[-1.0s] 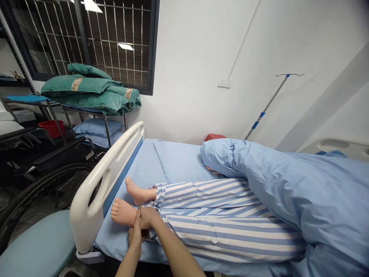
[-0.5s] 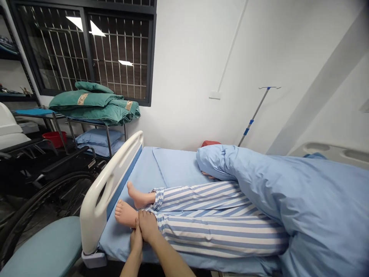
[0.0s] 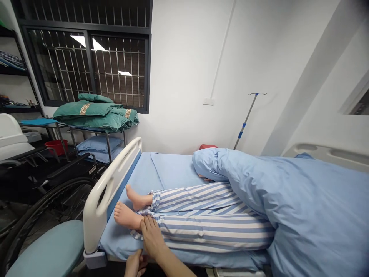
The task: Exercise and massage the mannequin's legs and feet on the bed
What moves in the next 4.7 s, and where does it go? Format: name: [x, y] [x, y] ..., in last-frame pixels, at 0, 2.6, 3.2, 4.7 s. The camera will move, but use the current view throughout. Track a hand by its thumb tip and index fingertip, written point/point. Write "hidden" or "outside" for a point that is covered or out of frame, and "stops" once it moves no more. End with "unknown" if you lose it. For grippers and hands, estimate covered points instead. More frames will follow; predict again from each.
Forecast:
left hand: [143, 243]/[142, 254] [129, 188]/[129, 190] [135, 188]/[133, 192] [136, 190]/[134, 192]
right hand: [140, 240]/[140, 220] [133, 207]/[136, 196] stops

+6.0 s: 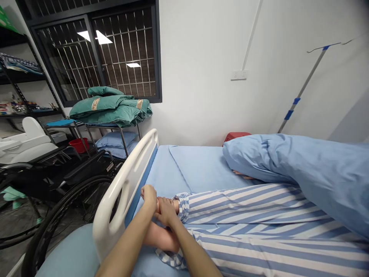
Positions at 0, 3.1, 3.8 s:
mannequin's left foot: [158, 238] [143, 231] [143, 231]
right hand: [155, 215]/[157, 200] [156, 251]/[155, 227] [155, 250]/[156, 227]

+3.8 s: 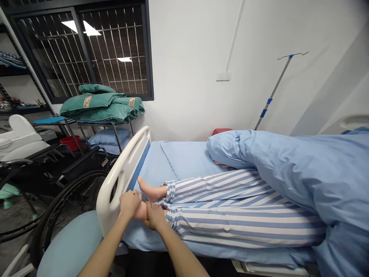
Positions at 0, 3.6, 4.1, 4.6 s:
left hand: [138, 193]/[135, 196] [148, 185]/[144, 189] [136, 204]/[132, 201] [147, 185]/[143, 187]
right hand: [147, 222]/[147, 206] [151, 206]/[151, 183] unknown

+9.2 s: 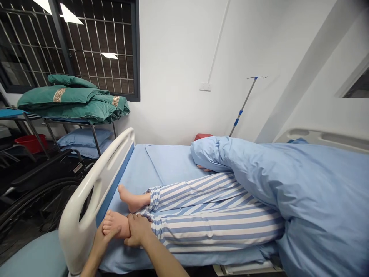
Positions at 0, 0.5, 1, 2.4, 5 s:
right hand: [125, 244]/[129, 221] [125, 243]/[129, 221] [146, 221]/[144, 209] [190, 214]/[190, 215] [190, 213]/[191, 216]

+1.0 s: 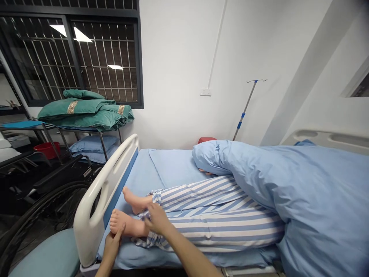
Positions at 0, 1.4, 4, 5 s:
left hand: [126, 226]/[122, 241] [127, 235]/[120, 240] [143, 198]/[147, 192] [140, 216]/[138, 215]
right hand: [148, 220]/[147, 209] [189, 214]/[190, 216] stops

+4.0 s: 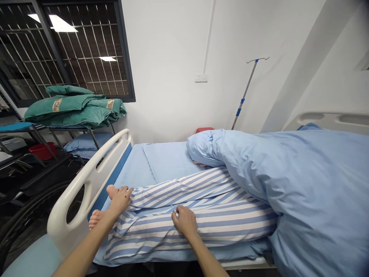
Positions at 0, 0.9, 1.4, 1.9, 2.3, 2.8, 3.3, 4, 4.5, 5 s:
left hand: [128, 197]/[133, 190] [124, 215]/[123, 214] unknown
right hand: [176, 211]/[177, 214] [176, 211]/[177, 214] [176, 211]/[177, 214] [176, 211]/[177, 214] [176, 211]/[177, 214] [175, 211]/[176, 215] [150, 197]/[151, 203] [141, 186]/[142, 191] [143, 180]/[142, 188] [143, 179]/[143, 188]

